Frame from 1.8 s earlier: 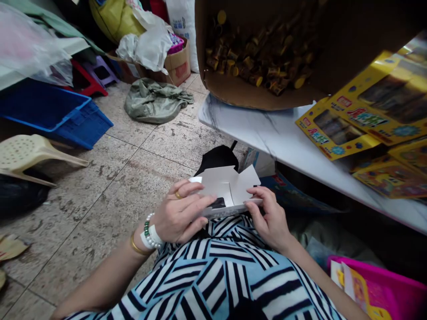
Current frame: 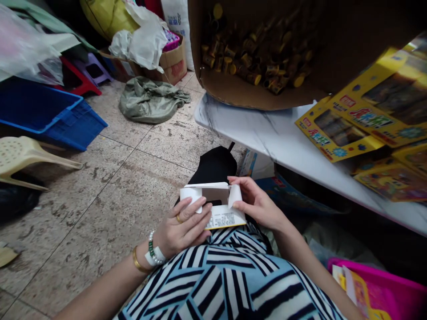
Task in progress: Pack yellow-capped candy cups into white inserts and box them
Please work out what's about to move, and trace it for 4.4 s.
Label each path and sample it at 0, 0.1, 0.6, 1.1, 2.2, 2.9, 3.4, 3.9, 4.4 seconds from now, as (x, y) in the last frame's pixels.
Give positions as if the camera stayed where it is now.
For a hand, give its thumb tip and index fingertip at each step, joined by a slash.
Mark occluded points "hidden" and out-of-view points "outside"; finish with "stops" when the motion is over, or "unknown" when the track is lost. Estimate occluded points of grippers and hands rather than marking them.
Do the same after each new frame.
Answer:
left hand: (208, 230)/(213, 218) (211, 232)/(217, 217) (214, 209)/(234, 203) (215, 203)/(228, 190) (200, 202)/(184, 174) (199, 213)/(193, 178) (193, 206)/(187, 177) (198, 207)/(197, 184) (201, 208)/(201, 185)
right hand: (235, 206)/(235, 187) (235, 205)/(232, 186) (236, 204)/(232, 184) (230, 199)/(229, 176) (227, 206)/(222, 186) (231, 184)/(223, 188) (222, 196)/(220, 183) (217, 207)/(214, 185) (216, 215)/(211, 185)

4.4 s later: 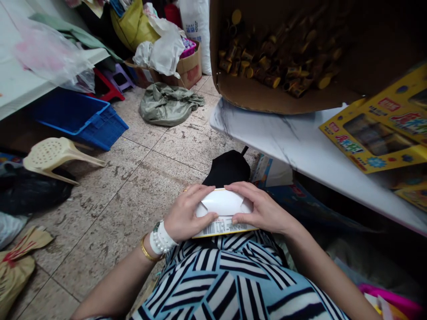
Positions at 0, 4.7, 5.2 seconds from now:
white and yellow window box: (223, 212) (247, 113) (246, 100)
right hand: (230, 221)/(225, 189) (255, 139)/(261, 115) unknown

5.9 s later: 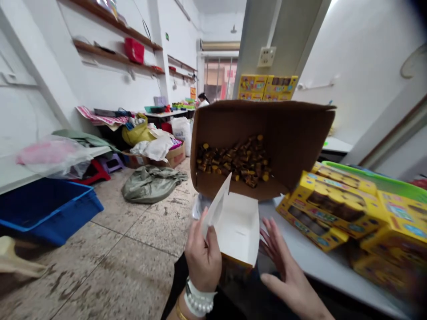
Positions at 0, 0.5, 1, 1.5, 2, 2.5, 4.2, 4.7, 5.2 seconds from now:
white and yellow window box: (232, 229) (237, 222) (228, 235) (235, 224) (245, 214) (248, 216) hidden hidden (188, 241)
left hand: (214, 227)/(212, 218) (228, 223)/(203, 194) (195, 230)/(211, 240) (215, 219)/(213, 211) (232, 224)/(224, 219) (234, 224)/(217, 190) unknown
right hand: (260, 263)/(270, 223) (254, 259)/(257, 263) (251, 264)/(258, 269) (263, 228)/(256, 201) (265, 231)/(262, 229) (269, 220)/(266, 213) (230, 179)/(233, 171) (219, 172)/(226, 165) (220, 178)/(218, 168)

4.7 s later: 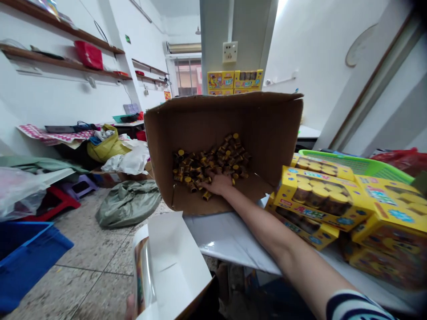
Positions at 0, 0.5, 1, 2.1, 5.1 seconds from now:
white and yellow window box: hidden (165, 285) (142, 295) (156, 269) (155, 285)
yellow-capped candy cup: hidden hidden (181, 238) (176, 270) (183, 290)
right hand: (199, 183)/(208, 171) (201, 189)/(198, 177) (182, 244)/(170, 230) (205, 197)/(199, 192) (225, 195)/(222, 195)

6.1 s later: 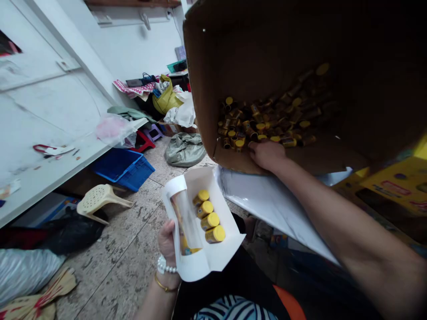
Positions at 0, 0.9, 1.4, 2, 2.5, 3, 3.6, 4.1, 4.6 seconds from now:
white and yellow window box: (200, 224) (210, 229) (206, 235) (197, 214) (186, 220) (190, 222) (195, 220) (193, 226) (192, 220)
yellow-capped candy cup: (216, 235) (230, 236) (226, 240) (217, 224) (214, 224) (212, 224) (213, 228) (213, 231) (212, 225)
yellow-capped candy cup: (211, 221) (222, 223) (218, 225) (210, 214) (200, 212) (202, 215) (204, 217) (206, 218) (204, 214)
yellow-capped candy cup: (206, 209) (214, 212) (211, 213) (203, 204) (192, 202) (196, 204) (198, 206) (200, 208) (198, 204)
yellow-capped candy cup: (202, 197) (208, 201) (205, 200) (198, 195) (185, 192) (189, 193) (197, 191) (194, 197) (192, 195)
yellow-capped candy cup: hidden (212, 180) (199, 189) (193, 185) (178, 183) (183, 183) (191, 181) (188, 186) (187, 185)
yellow-capped candy cup: hidden hidden hidden (248, 154) (208, 209) (204, 234) (212, 232) (206, 241) (205, 233)
yellow-capped candy cup: hidden hidden hidden hidden hidden hidden (204, 210) (198, 227) (197, 221)
left hand: (176, 222)/(182, 218) (185, 226)/(190, 223) (177, 226)/(176, 232) (175, 212)/(179, 195) (161, 220)/(160, 201) (162, 225)/(163, 224) (172, 215)/(172, 204) (164, 221)/(161, 223) (167, 216)/(171, 210)
right hand: (251, 153)/(253, 150) (211, 185)/(222, 176) (225, 156)/(227, 158) (246, 157)/(241, 150) (210, 216)/(204, 216) (249, 149)/(248, 146) (203, 221)/(201, 211) (253, 152)/(253, 152) (246, 162)/(235, 153)

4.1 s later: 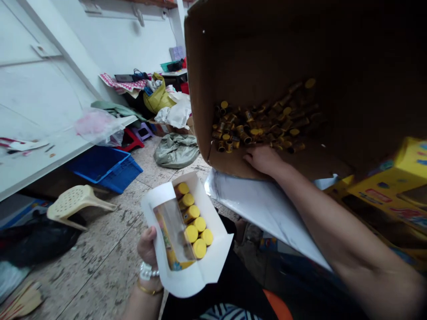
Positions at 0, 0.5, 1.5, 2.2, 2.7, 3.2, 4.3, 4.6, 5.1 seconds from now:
white and yellow window box: (185, 233) (185, 226) (197, 229) (202, 231) (197, 234) (192, 223) (180, 233) (185, 232) (203, 245)
yellow-capped candy cup: (207, 237) (206, 232) (218, 237) (221, 247) (216, 245) (213, 236) (201, 236) (204, 238) (224, 247)
yellow-capped candy cup: (199, 224) (198, 220) (209, 225) (215, 231) (210, 229) (206, 222) (195, 222) (197, 224) (218, 230)
yellow-capped candy cup: (193, 212) (192, 209) (202, 213) (210, 218) (206, 216) (199, 210) (190, 210) (192, 212) (211, 217)
yellow-capped candy cup: (187, 201) (186, 199) (196, 203) (205, 206) (201, 205) (194, 199) (184, 198) (187, 200) hidden
yellow-capped candy cup: (181, 189) (181, 189) (190, 194) (202, 195) (198, 193) (189, 188) (178, 188) (182, 190) hidden
yellow-capped candy cup: (199, 249) (198, 241) (212, 245) (212, 254) (207, 252) (204, 244) (192, 247) (195, 248) (213, 258)
yellow-capped candy cup: (191, 234) (190, 228) (203, 232) (206, 237) (201, 236) (197, 228) (185, 232) (188, 233) (207, 239)
yellow-capped candy cup: hidden hidden (215, 174) (201, 221) (197, 221) (191, 215) (180, 217) (183, 219) (201, 223)
yellow-capped candy cup: hidden hidden hidden hidden hidden (242, 147) (174, 204) (179, 206) (196, 209)
yellow-capped candy cup: hidden hidden hidden hidden hidden hidden (267, 156) (239, 160) (193, 197)
left hand: (153, 228)/(150, 230) (158, 222)/(163, 216) (172, 227)/(182, 211) (175, 221)/(193, 214) (173, 224)/(183, 220) (163, 221)/(178, 213) (146, 226)/(162, 210) (155, 225)/(171, 213) (172, 226)/(188, 213)
right hand: (248, 156)/(248, 156) (241, 165)/(230, 157) (207, 187)/(207, 173) (247, 152)/(246, 144) (244, 156)/(245, 153) (242, 154)/(239, 148) (264, 161)/(265, 159) (244, 168)/(237, 166) (195, 201)/(190, 196)

